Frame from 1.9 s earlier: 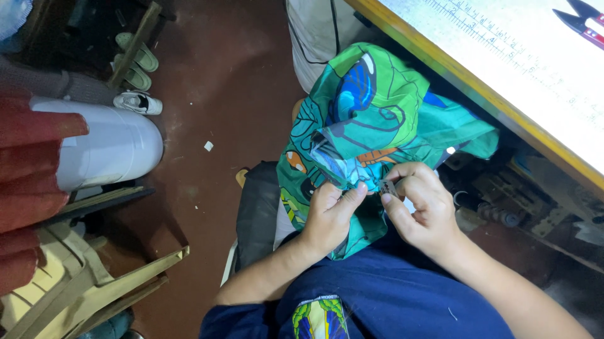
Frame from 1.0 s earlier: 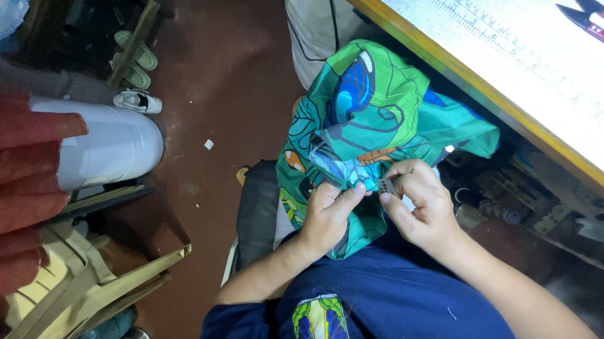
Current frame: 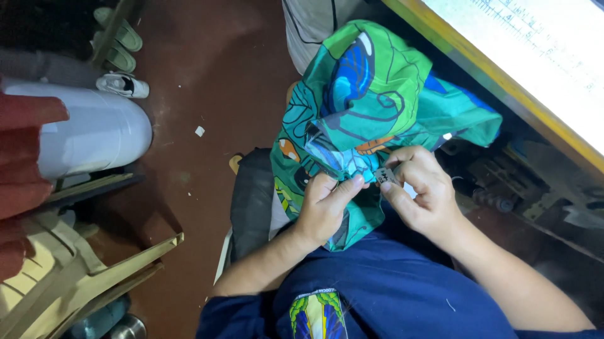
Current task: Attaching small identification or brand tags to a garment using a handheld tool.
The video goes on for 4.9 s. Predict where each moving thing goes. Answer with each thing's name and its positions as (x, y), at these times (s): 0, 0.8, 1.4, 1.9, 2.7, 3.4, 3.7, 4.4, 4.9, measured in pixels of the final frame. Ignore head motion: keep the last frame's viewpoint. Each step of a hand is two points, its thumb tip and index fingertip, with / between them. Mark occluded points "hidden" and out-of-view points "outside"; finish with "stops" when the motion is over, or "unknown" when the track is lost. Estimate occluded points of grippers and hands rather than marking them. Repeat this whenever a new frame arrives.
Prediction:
metal razor blade: (384, 176) (394, 173) (405, 169) (461, 146) (384, 190) (382, 183) (381, 182) (386, 188) (379, 185)
left hand: (361, 177)/(371, 180) (363, 174)/(373, 178) (355, 171)/(362, 157) (330, 166)/(339, 167) (352, 185)/(355, 185) (353, 184)/(360, 174) (354, 185)/(362, 175) (343, 182)/(347, 189) (339, 186)/(342, 194)
right hand: (384, 179)/(400, 193) (390, 177)/(405, 191) (400, 177)/(410, 194) (456, 158)/(461, 168) (372, 197)/(387, 207) (378, 185)/(393, 202) (375, 184)/(390, 201) (378, 194)/(393, 208) (375, 187)/(389, 204)

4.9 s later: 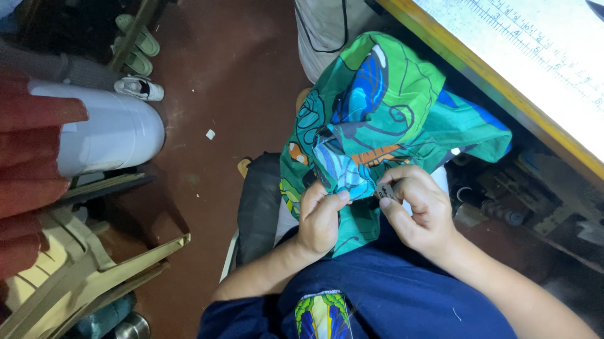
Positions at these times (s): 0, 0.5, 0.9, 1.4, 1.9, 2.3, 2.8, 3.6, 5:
metal razor blade: (385, 192) (384, 190) (394, 184) (404, 197) (384, 190) (381, 190) (383, 187) (379, 188) (431, 194)
left hand: (345, 192)/(348, 199) (345, 192)/(346, 200) (331, 187)/(330, 186) (329, 185)/(330, 179) (331, 188)/(330, 188) (329, 189)/(332, 184) (315, 187)/(323, 173) (317, 187)/(327, 174) (390, 166)/(381, 167)
right hand: (381, 194)/(395, 211) (381, 191)/(394, 210) (392, 187)/(404, 201) (395, 206)/(408, 221) (379, 195)/(393, 209) (377, 196)/(391, 209) (381, 193)/(394, 203) (377, 197)/(389, 205) (430, 207)/(441, 213)

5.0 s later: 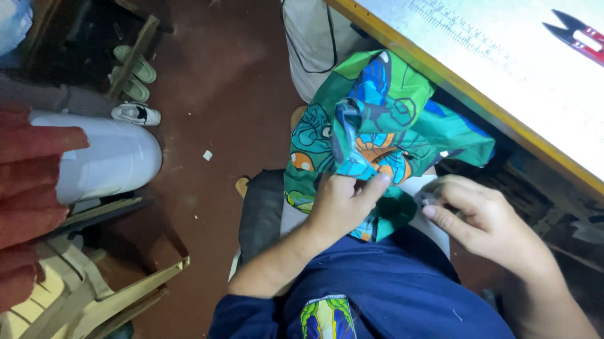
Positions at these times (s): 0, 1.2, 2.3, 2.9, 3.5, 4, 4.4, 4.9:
metal razor blade: (427, 200) (388, 192) (384, 196) (383, 195) (384, 195) (385, 195) (389, 196) (383, 199)
left hand: (386, 175)/(378, 176) (366, 190)/(367, 196) (362, 193)/(365, 197) stops
right hand: (427, 212)/(437, 218) (386, 197)/(400, 207) (383, 198)/(396, 212) (382, 198)/(396, 211) (382, 198)/(396, 211) (383, 200)/(397, 211) (386, 201)/(400, 211) (382, 203)/(396, 215)

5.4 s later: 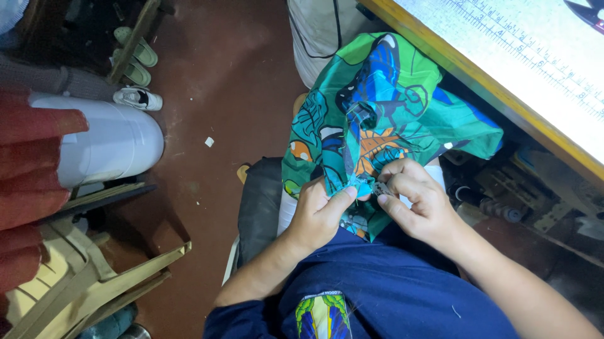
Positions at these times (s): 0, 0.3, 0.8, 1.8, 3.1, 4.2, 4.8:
left hand: (356, 185)/(361, 192) (357, 184)/(363, 188) (356, 185)/(365, 187) (360, 184)/(360, 194) (364, 183)/(357, 200) (367, 177)/(362, 195) (361, 181)/(367, 192)

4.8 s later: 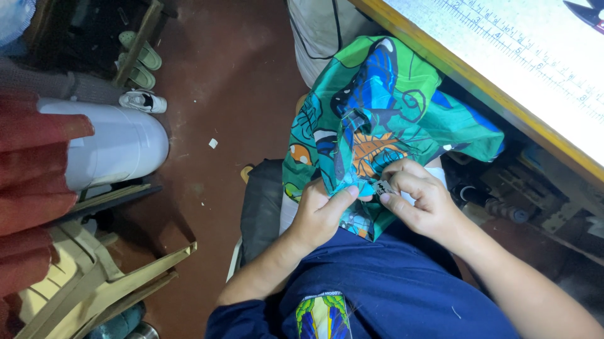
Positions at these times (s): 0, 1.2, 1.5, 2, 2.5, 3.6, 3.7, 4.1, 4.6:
left hand: (358, 185)/(364, 197) (342, 185)/(351, 181) (344, 190)/(349, 185) (347, 189)/(355, 183) (349, 190)/(357, 186) (345, 190)/(355, 184) (345, 190)/(356, 184) (345, 190)/(358, 183) (346, 191)/(355, 190)
right hand: (381, 193)/(399, 204) (380, 199)/(394, 211) stops

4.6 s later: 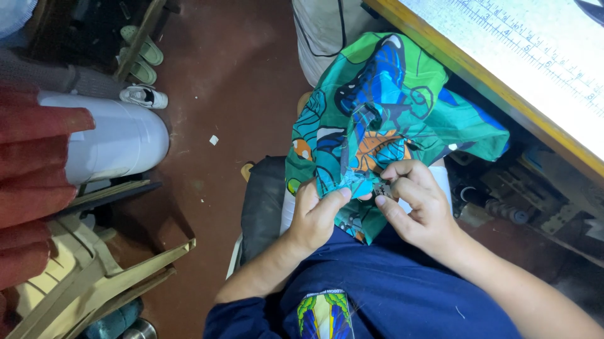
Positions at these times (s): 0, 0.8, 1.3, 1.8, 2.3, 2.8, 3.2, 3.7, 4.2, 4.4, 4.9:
metal razor blade: (381, 190) (383, 189) (385, 184) (387, 182) (386, 183) (385, 184) (385, 184) (389, 184) (394, 200) (389, 196) (386, 193)
left hand: (351, 186)/(360, 186) (355, 184)/(366, 185) (356, 182)/(362, 169) (360, 180)/(368, 163) (357, 181)/(365, 165) (356, 179)/(364, 171) (355, 178)/(365, 169) (348, 179)/(353, 184) (352, 186)/(358, 177) stops
right hand: (378, 194)/(394, 208) (378, 193)/(395, 207) (380, 188)/(397, 201) (381, 187)/(398, 198) (381, 188)/(397, 199) (379, 189)/(396, 199) (379, 188)/(395, 197) (382, 188)/(398, 199) (387, 210)/(401, 225) (382, 206)/(398, 217) (382, 197)/(397, 211)

